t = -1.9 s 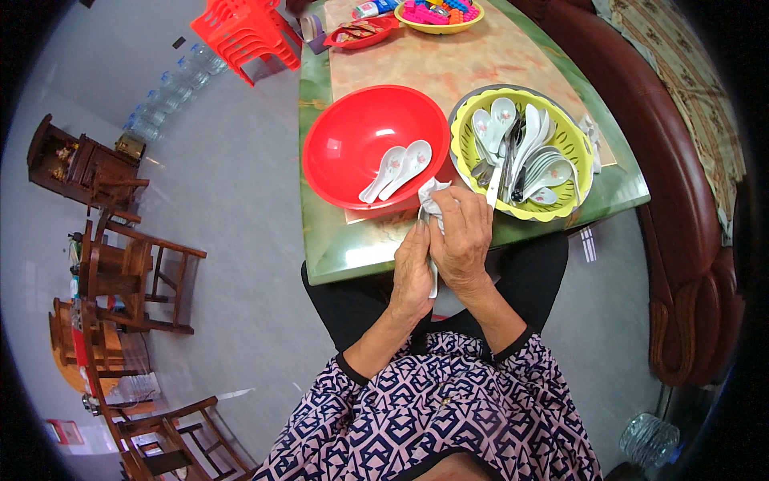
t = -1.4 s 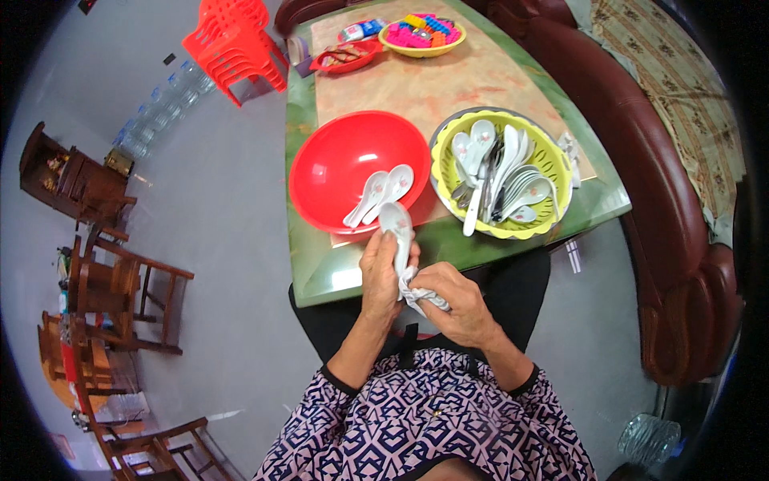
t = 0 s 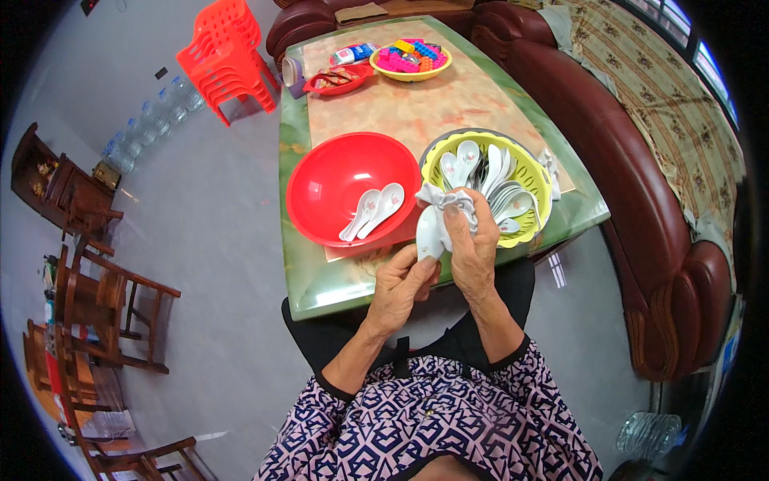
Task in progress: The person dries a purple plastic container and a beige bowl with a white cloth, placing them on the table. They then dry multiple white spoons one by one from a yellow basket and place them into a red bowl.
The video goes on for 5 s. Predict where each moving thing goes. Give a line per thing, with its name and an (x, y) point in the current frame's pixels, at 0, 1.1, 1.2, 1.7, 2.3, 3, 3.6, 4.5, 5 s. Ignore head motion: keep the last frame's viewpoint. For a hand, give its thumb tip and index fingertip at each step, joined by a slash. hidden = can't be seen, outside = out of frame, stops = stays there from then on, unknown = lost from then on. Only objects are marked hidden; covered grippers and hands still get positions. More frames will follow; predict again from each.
white cloth: (449, 207) (402, 243) (401, 246) (420, 214) (450, 203) (391, 257) (416, 255) (416, 258) (416, 262)
white ceramic soup spoon: (429, 239) (394, 215) (393, 215) (403, 235) (413, 237) (372, 212) (361, 197) (364, 210) (359, 225)
left hand: (429, 258)/(439, 255) (377, 225)/(397, 212) (375, 224)/(395, 213) (404, 245)/(396, 218) (409, 252)/(403, 223) (374, 224)/(384, 222) (357, 199)/(350, 193) (388, 253)/(376, 247) (415, 225)/(407, 210)
right hand: (449, 210)/(449, 197) (408, 261)/(400, 239) (408, 265)/(399, 243) (424, 224)/(419, 203) (460, 200)/(450, 189) (398, 287)/(388, 265) (426, 272)/(417, 257) (426, 275)/(418, 258) (423, 281)/(419, 265)

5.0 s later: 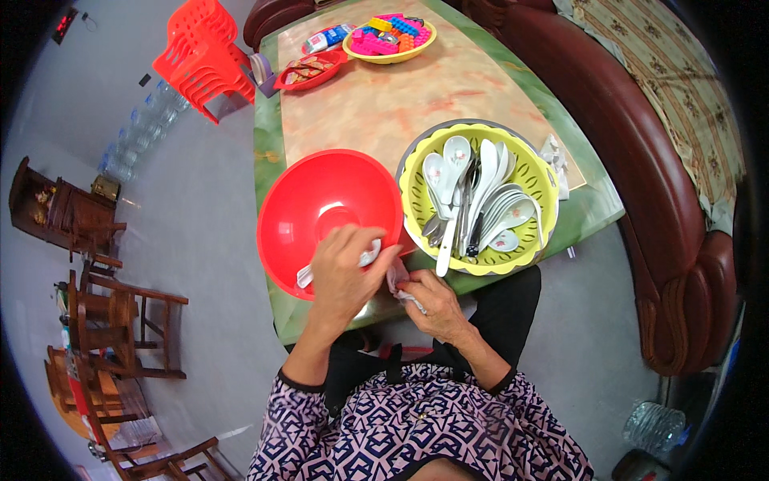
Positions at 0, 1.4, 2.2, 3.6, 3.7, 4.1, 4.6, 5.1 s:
white cloth: (400, 283) (390, 287) (438, 236) (405, 283) (403, 310) (410, 252) (406, 303) (391, 270)
white ceramic soup spoon: (453, 164) (445, 155) (419, 253) (399, 265) (399, 267) (404, 279) (398, 274) (392, 289)
left hand: (391, 251)/(380, 236) (433, 177)/(419, 172) (414, 280)/(425, 283) (380, 258)/(409, 245) (376, 260)/(405, 249) (380, 266)/(403, 252) (376, 265)/(406, 254) (371, 268)/(394, 247)
right hand: (410, 302)/(404, 287) (405, 312)/(398, 298) (441, 246)/(442, 225) (406, 310)/(403, 269) (407, 327)/(399, 286) (405, 264)/(415, 234) (407, 320)/(401, 285) (404, 285)/(396, 255)

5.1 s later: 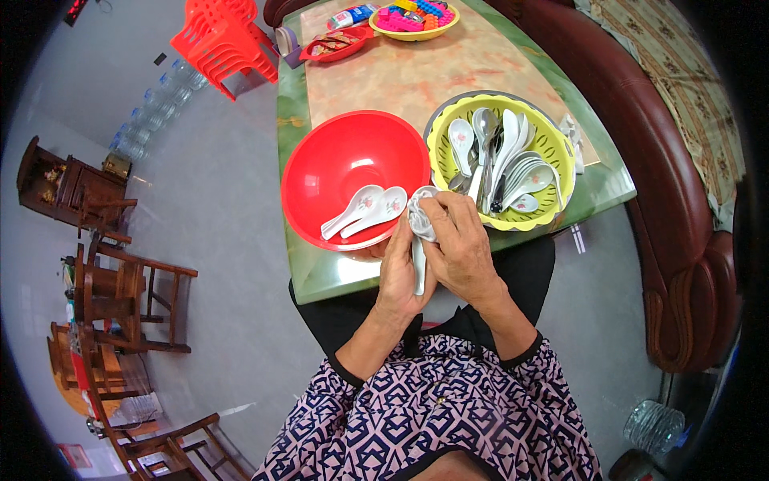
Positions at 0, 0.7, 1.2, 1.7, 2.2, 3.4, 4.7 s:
white cloth: (421, 218) (447, 257) (445, 206) (436, 247) (452, 199) (413, 250) (432, 206)
white ceramic soup spoon: (419, 238) (419, 223) (434, 238) (421, 232) (446, 245) (417, 206) (422, 231)
left hand: (399, 218)/(422, 199) (407, 212)/(427, 214) (430, 221)/(451, 226) (418, 216)/(437, 212) (434, 230)/(461, 245) (394, 212)/(413, 196) (398, 207)/(430, 199)
right hand: (432, 235)/(427, 202) (447, 276)/(451, 239) (449, 215)/(440, 187) (428, 275)/(432, 248) (438, 199)/(436, 185) (412, 262)/(411, 240) (428, 212)/(434, 184)

